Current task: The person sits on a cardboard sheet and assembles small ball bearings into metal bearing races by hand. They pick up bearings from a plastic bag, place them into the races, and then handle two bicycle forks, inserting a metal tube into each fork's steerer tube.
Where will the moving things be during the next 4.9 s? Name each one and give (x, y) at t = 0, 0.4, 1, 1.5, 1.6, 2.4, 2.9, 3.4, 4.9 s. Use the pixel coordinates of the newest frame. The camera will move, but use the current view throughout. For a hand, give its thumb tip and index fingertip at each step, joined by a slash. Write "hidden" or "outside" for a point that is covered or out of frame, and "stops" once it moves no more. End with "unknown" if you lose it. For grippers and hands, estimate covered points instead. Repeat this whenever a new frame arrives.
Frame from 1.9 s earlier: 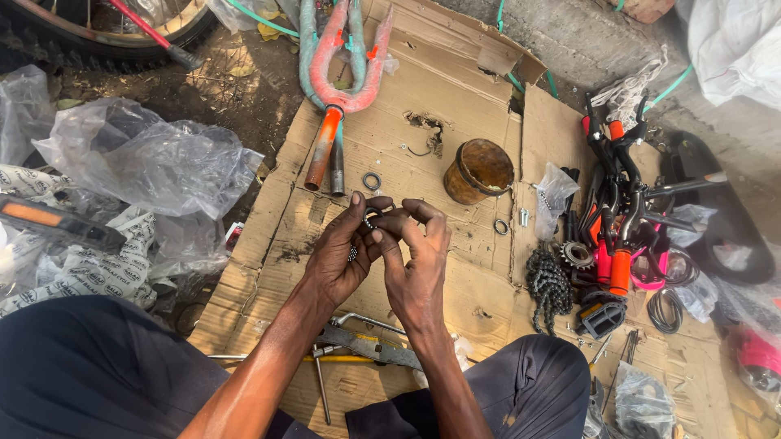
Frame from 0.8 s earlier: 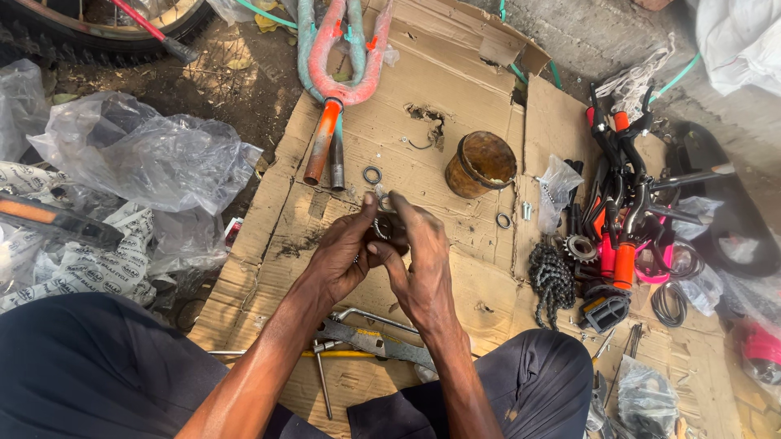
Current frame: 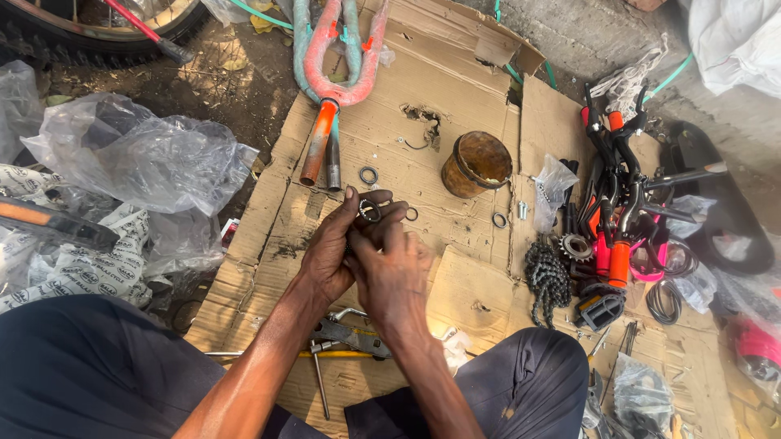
metal bearing race ring (first): (369, 210) (370, 211) (373, 216) (373, 215) (379, 223) (369, 209) (376, 214) stops
left hand: (346, 193)/(382, 199) (347, 192)/(382, 197) (354, 196)/(387, 205) (355, 196)/(387, 206) (359, 197)/(390, 212) (349, 192)/(383, 193) (362, 204)/(385, 197) (362, 202)/(387, 199) (352, 196)/(384, 201)
right hand: (351, 263)/(353, 230) (363, 238)/(370, 226) (381, 234)/(381, 221) (368, 247)/(377, 208) (366, 248)/(380, 203) (351, 250)/(354, 235) (374, 227)/(375, 217) (388, 229)/(384, 221) (378, 230)/(381, 220)

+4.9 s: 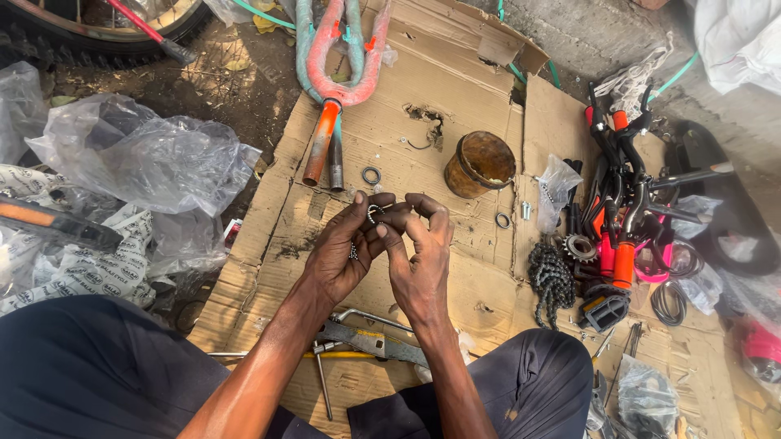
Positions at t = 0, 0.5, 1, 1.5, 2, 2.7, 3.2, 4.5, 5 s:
right hand: (381, 230)/(383, 220) (384, 235)/(384, 220) (370, 245)/(378, 208) (366, 246)/(385, 217) (355, 253)/(355, 237) (380, 239)/(383, 209) (347, 262)/(351, 241) (376, 242)/(395, 205) (353, 264)/(356, 244)

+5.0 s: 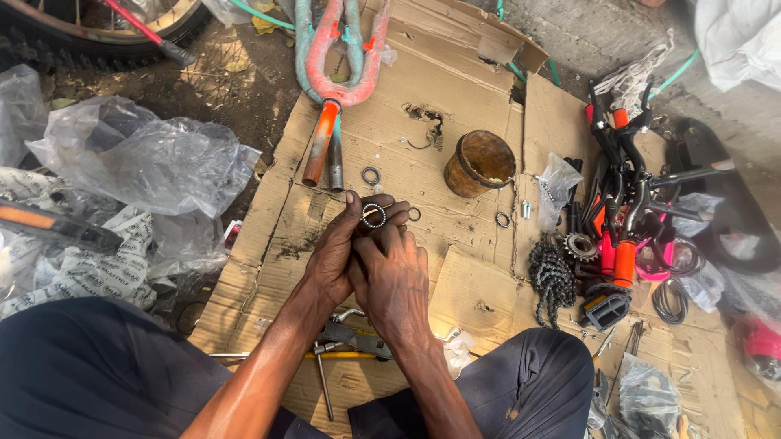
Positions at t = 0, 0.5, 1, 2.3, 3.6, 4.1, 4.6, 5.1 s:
metal bearing race ring (first): (372, 216) (375, 216) (379, 221) (505, 222) stops
metal bearing race ring (second): (388, 204) (388, 204) (388, 204) (388, 204) (403, 197) (364, 206) stops
handful of small steel ball bearings: (353, 252) (354, 253) (356, 254) (335, 250) (334, 244) (346, 245) stops
left hand: (348, 194)/(386, 200) (353, 194)/(385, 201) (361, 199)/(387, 202) (322, 191)/(364, 193) (329, 186)/(363, 187) (341, 190)/(379, 191) (350, 193)/(379, 188) (338, 191)/(375, 191)
right hand: (353, 264)/(356, 244) (381, 240)/(385, 226) (375, 246)/(383, 209) (499, 223)/(521, 202) (397, 211)/(423, 171) (356, 257)/(362, 232) (366, 238)/(370, 226) (355, 255)/(357, 230)

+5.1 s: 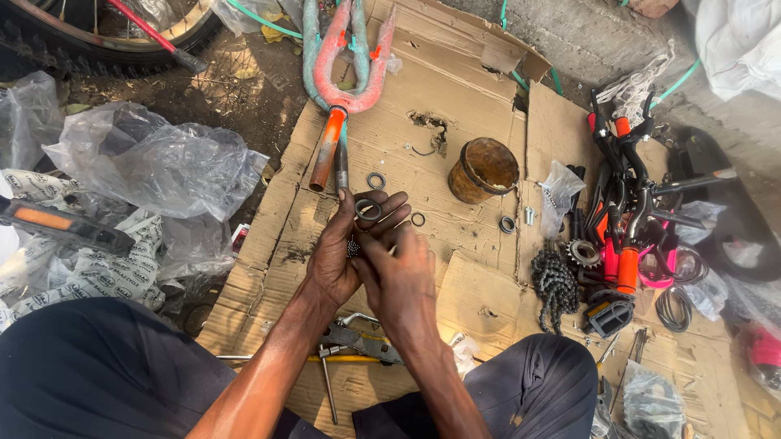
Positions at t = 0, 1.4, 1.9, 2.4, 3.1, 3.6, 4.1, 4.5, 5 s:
metal bearing race ring (second): (369, 210) (375, 217) (371, 218) (375, 222) (390, 229) (378, 216) (376, 213) (382, 219) (382, 220)
left hand: (344, 195)/(380, 196) (353, 197)/(386, 206) (348, 196)/(382, 203) (354, 199)/(384, 211) (378, 211)/(403, 214) (360, 198)/(391, 202) (355, 197)/(384, 199) (366, 203)/(391, 204) (364, 201)/(392, 212)
right hand: (359, 259)/(361, 234) (369, 247)/(383, 227) (362, 250)/(366, 239) (381, 239)/(382, 227) (382, 244)/(410, 194) (362, 260)/(370, 236) (375, 240)/(380, 230) (385, 235)/(383, 222) (382, 239)/(386, 215)

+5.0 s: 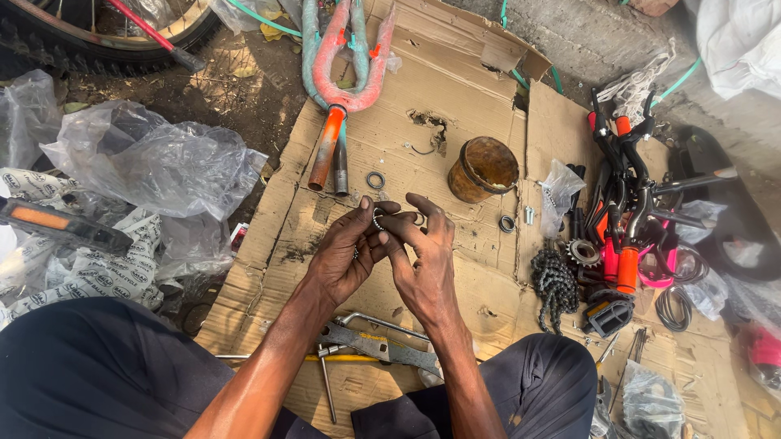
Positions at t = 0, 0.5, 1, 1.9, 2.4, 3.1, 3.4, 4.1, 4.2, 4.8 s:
metal bearing race ring (second): (381, 219) (381, 216) (375, 214) (384, 221) (373, 215) (379, 220) (378, 222) (391, 233) (390, 228) (379, 217)
left hand: (363, 200)/(391, 211) (364, 199)/(397, 208) (354, 198)/(387, 203) (367, 207)/(391, 208) (352, 195)/(386, 201) (358, 200)/(388, 210) (357, 199)/(389, 214) (377, 210)/(403, 223) (376, 210)/(402, 212) (360, 202)/(388, 206)
right hand: (381, 238)/(385, 214) (371, 251)/(387, 217) (360, 253)/(362, 242) (387, 238)/(386, 224) (355, 260)/(364, 232) (382, 239)/(385, 226) (386, 240)/(386, 226) (378, 249)/(401, 203) (381, 245)/(406, 208) (371, 248)/(376, 240)

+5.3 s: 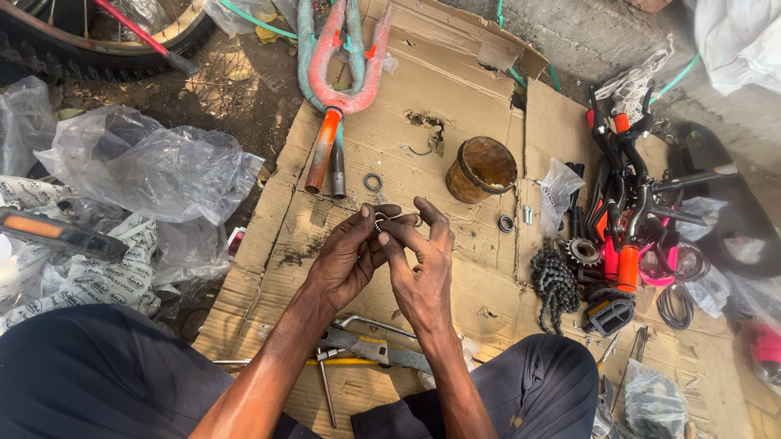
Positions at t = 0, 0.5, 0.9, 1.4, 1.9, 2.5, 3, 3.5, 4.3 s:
left hand: (364, 208)/(391, 212) (356, 203)/(388, 206) (354, 200)/(390, 208) (361, 204)/(389, 212) (345, 197)/(384, 206) (350, 199)/(385, 205) (345, 198)/(381, 205) (352, 198)/(385, 209) (357, 201)/(388, 213)
right hand: (383, 240)/(382, 226) (365, 257)/(376, 218) (356, 262)/(357, 246) (384, 239)/(385, 225) (356, 262)/(361, 232) (357, 263)/(357, 246) (353, 264)/(356, 245) (378, 238)/(380, 224) (382, 245)/(380, 228)

